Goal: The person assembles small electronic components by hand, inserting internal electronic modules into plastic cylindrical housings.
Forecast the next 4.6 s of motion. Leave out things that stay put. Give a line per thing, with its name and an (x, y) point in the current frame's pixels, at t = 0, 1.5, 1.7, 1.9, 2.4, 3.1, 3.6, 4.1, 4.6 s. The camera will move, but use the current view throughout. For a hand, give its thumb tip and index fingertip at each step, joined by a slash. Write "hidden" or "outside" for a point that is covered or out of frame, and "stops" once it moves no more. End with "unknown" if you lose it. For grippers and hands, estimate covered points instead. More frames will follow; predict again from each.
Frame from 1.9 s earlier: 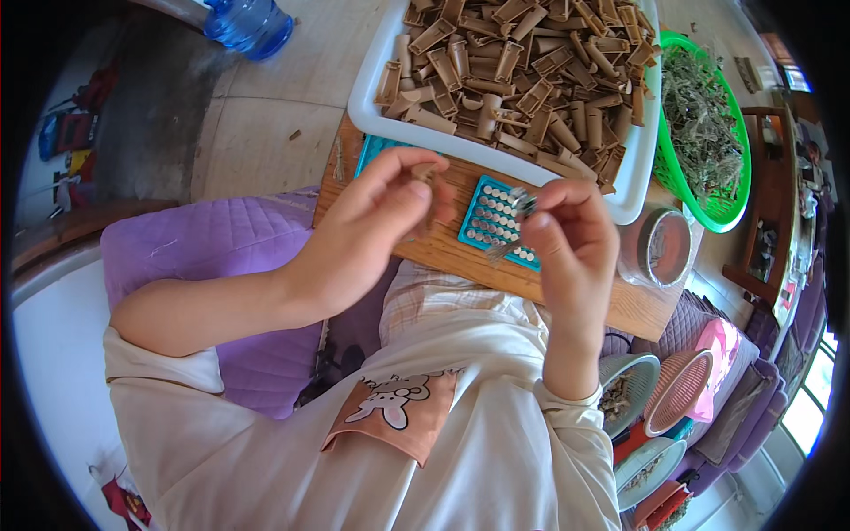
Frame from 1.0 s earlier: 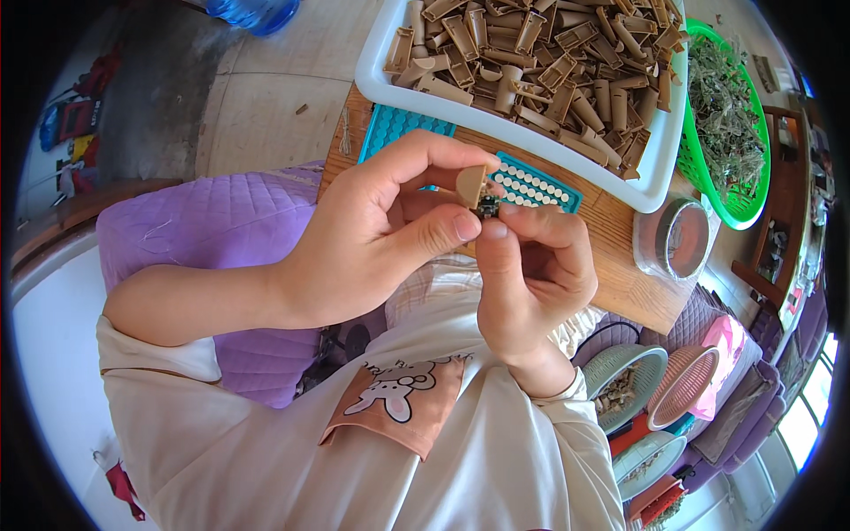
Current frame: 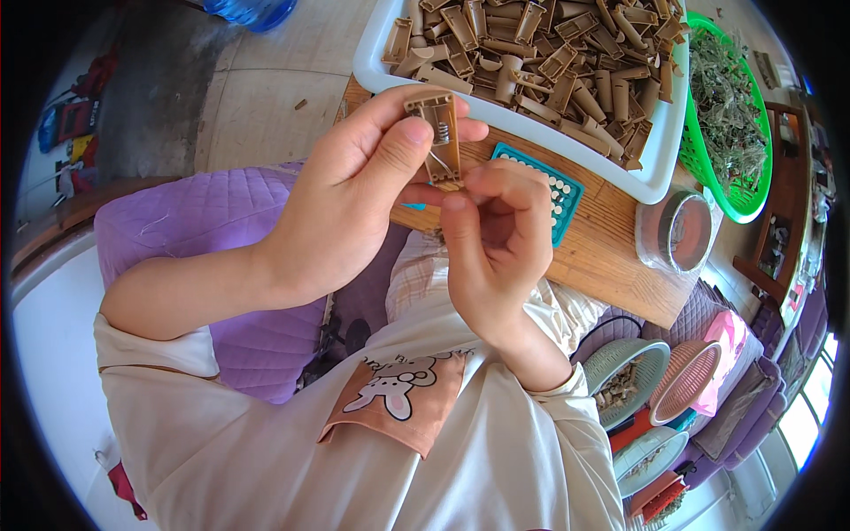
brown plastic half-shell housing: (437, 135) (462, 166) (465, 168) (476, 205) (463, 233) (472, 224) (475, 247) (479, 246) (462, 223)
LED circuit module with wire bundle: (436, 135) (453, 169) (456, 174) (469, 199) (463, 215) (464, 216) (467, 246) (472, 246) (456, 222)
silver button battery: hidden hidden hidden hidden hidden hidden hidden (573, 206) (471, 230)
left hand: (421, 114)/(460, 107) (460, 183)/(477, 157) (467, 190)/(479, 152) (478, 215)/(495, 179) (473, 231)/(489, 208) (465, 237)/(487, 212) (465, 265)/(490, 248) (473, 271)/(494, 239) (461, 242)/(482, 222)
right hand: (437, 198)/(463, 179) (438, 194)/(483, 140) (446, 190)/(488, 140) (490, 218)/(509, 189) (576, 189)/(580, 178) (487, 245)/(506, 243) (573, 204)/(580, 187) (577, 212)/(588, 204) (471, 249)/(489, 249)

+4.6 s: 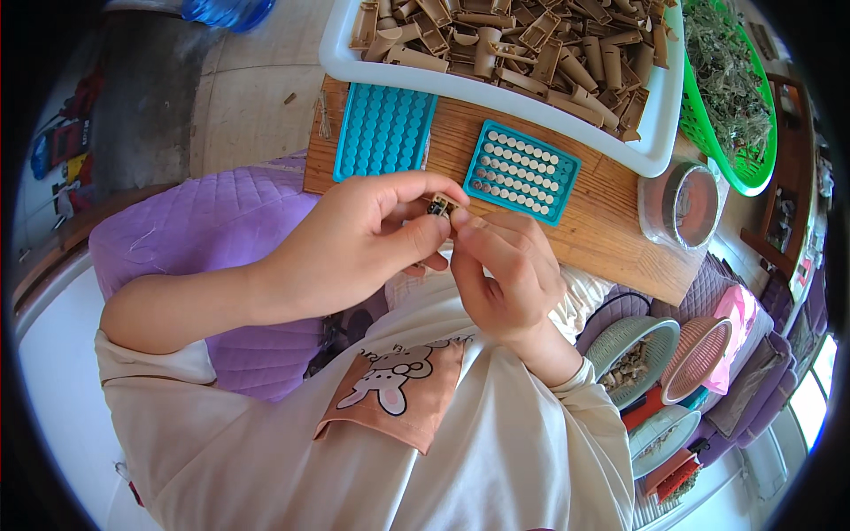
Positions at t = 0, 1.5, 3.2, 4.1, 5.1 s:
brown plastic half-shell housing: (442, 210) (450, 220) (432, 164) (442, 141) (450, 183)
LED circuit module with wire bundle: (436, 208) (444, 220) (427, 143) hidden hidden
brown plastic half-shell cover: hidden hidden (585, 103) (444, 165) (454, 196)
silver button battery: (453, 216) (456, 226) (438, 151) hidden hidden
left hand: (441, 231)/(465, 207) (449, 243)/(465, 212) (421, 142)/(452, 122) (449, 197)/(462, 127) (441, 180)/(470, 156)
right hand: (456, 236)/(471, 235) (461, 235)/(481, 237) (588, 132)/(598, 91) (413, 193)/(442, 165) (524, 250)/(522, 212)

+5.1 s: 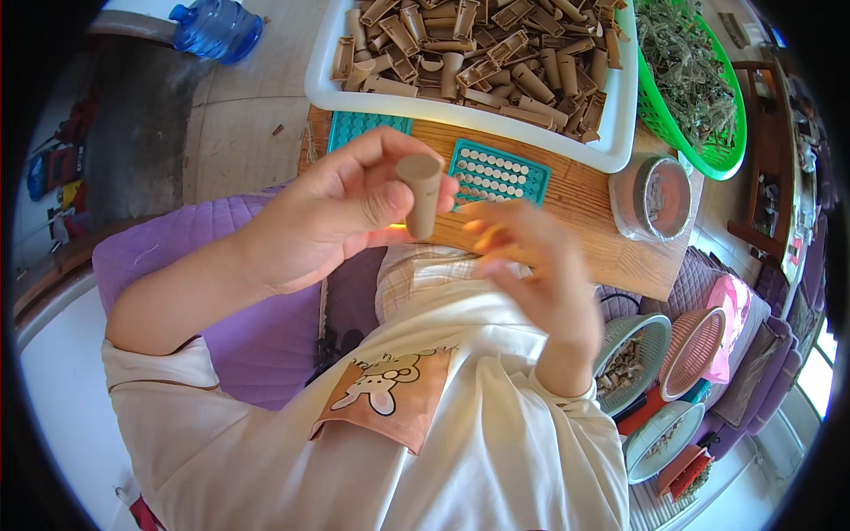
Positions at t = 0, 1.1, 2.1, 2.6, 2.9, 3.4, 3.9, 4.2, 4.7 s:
brown plastic half-shell housing: (418, 189) (404, 213) (400, 218) (396, 211) (412, 167) (468, 236) (416, 266) (601, 277) hidden
LED circuit module with wire bundle: hidden hidden hidden hidden hidden (498, 162) (387, 178) (627, 274) hidden
brown plastic half-shell cover: (422, 199) (412, 217) (407, 221) (403, 214) (420, 172) (475, 247) (425, 266) (604, 279) hidden
small clear plastic tab: hidden hidden (423, 196) (418, 194) (439, 181) hidden hidden hidden hidden
left hand: (408, 183)/(436, 166) (398, 176)/(425, 197) (405, 176)/(422, 200) (402, 174)/(418, 195) (420, 196)/(423, 161) (429, 345)/(424, 202) (440, 328)/(451, 221) (394, 309)/(428, 245) (333, 337)/(333, 330)
right hand: (494, 249)/(490, 215) (650, 189)/(645, 174) (439, 196)/(441, 186) (427, 191)/(428, 184) (502, 155)/(487, 157) (508, 271)/(434, 207) (407, 295)/(387, 269) (615, 289)/(610, 281) (601, 366)/(598, 362)

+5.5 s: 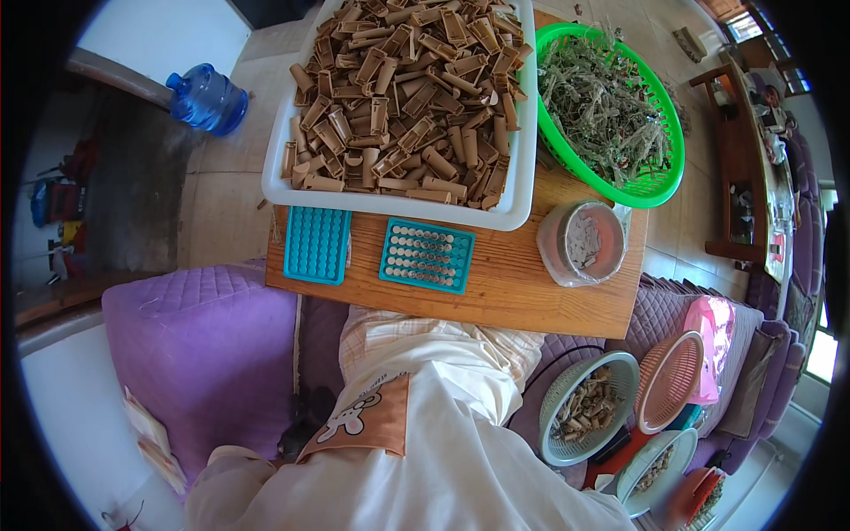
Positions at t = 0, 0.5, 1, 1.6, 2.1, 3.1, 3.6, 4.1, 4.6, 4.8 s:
brown plastic half-shell housing: hidden hidden hidden hidden hidden (387, 292) (359, 266) (356, 278) (338, 253) (348, 252)
LED circuit module with wire bundle: hidden hidden hidden hidden (720, 73) (476, 230) (403, 257) (394, 271) (408, 267) (414, 261)
left hand: (350, 392)/(348, 389) (361, 396)/(359, 395) (361, 390)/(362, 389) (316, 355)/(319, 351) (366, 212)/(364, 200) (401, 316)/(415, 305) (379, 235)/(386, 262) (381, 240)/(389, 280) (355, 212)/(381, 256) (351, 217)/(384, 238)
right hand: (486, 411)/(486, 407) (487, 425)/(487, 421) (530, 387)/(529, 384) (634, 169)/(622, 154) (713, 86)/(715, 76) (472, 238)/(485, 220) (399, 264)/(418, 260) (389, 283)/(407, 266) (401, 279)/(423, 256) (411, 270)/(429, 245)

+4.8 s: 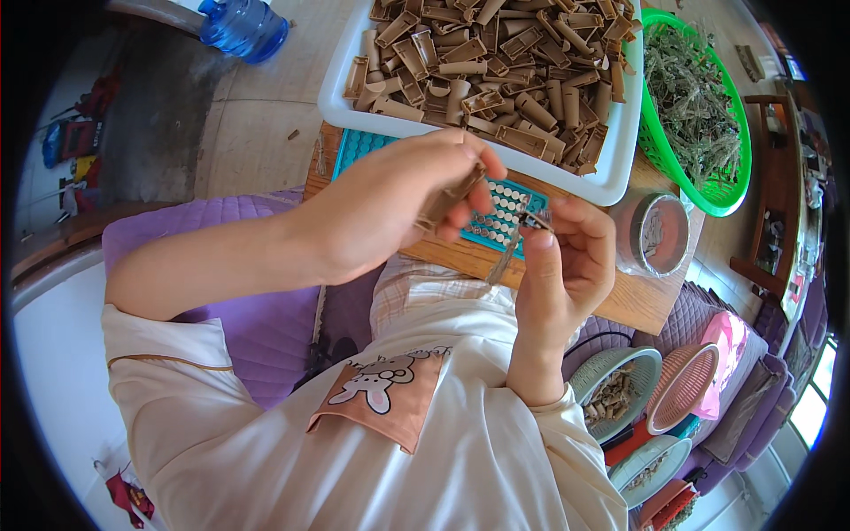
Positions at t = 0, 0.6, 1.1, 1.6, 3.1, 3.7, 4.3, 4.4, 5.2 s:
brown plastic half-shell housing: (449, 196) (489, 234) (488, 208) (459, 179) (441, 224) (448, 262) (433, 248) (433, 242) (432, 264)
LED circuit module with wire bundle: (530, 223) (516, 251) (484, 228) (449, 162) (440, 201) (448, 254) (434, 230) (432, 226) (435, 246)
left hand: (465, 153)/(494, 187) (489, 265)/(513, 195) (484, 255)/(508, 167) (472, 172)/(488, 131) (453, 206)/(468, 196) (450, 270)/(467, 241) (436, 239)/(455, 229) (435, 237)/(455, 226) (439, 253)/(455, 250)
right hand: (525, 233)/(551, 208) (500, 273)/(540, 258) (472, 250)/(491, 235) (464, 232)/(508, 212) (529, 238)/(533, 224) (485, 267)/(504, 259) (445, 282)/(451, 270) (439, 281)/(443, 267) (519, 249)/(524, 237)

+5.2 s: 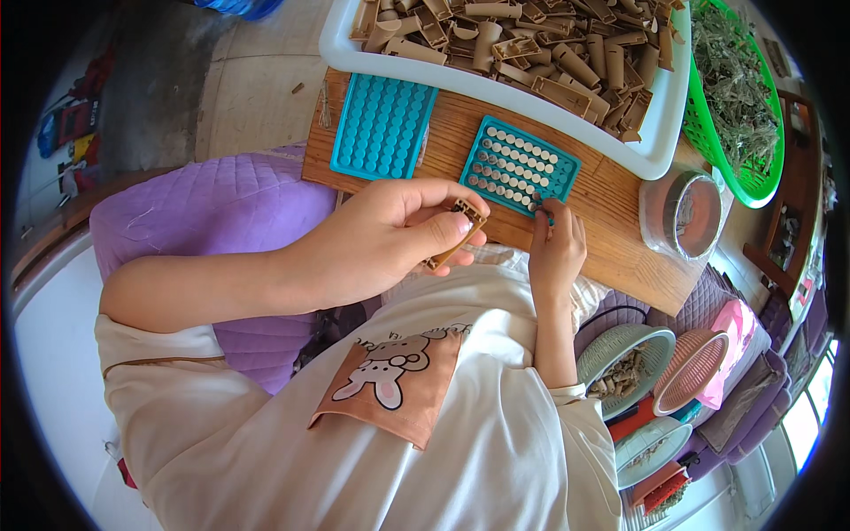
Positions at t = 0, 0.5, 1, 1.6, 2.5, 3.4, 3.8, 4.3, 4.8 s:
brown plastic half-shell housing: (456, 234) (470, 226) (465, 230) (447, 269) (470, 242) (468, 244) (455, 233) (466, 179) (477, 158)
LED circuit module with wire bundle: (460, 212) (463, 223) (461, 230) (463, 234) (465, 240) (464, 240) (459, 217) (471, 162) (481, 181)
brown plastic half-shell cover: hidden hidden hidden hidden hidden hidden (571, 99) (629, 161) (511, 187)
left hand: (466, 221)/(483, 217) (465, 248)/(485, 221) (458, 253)/(480, 225) (460, 259)/(478, 260) (459, 262)/(481, 233) (469, 265)/(490, 241) (459, 210)/(487, 209) (457, 170)/(485, 139) (469, 203)/(490, 115)
right hand: (545, 214)/(551, 203) (488, 242)/(513, 246) (476, 243)/(495, 247) (542, 208)/(554, 201) (471, 257)/(498, 251) (554, 84)/(560, 63) (547, 107)/(551, 92) (637, 177)/(648, 164) (483, 213)/(496, 175)

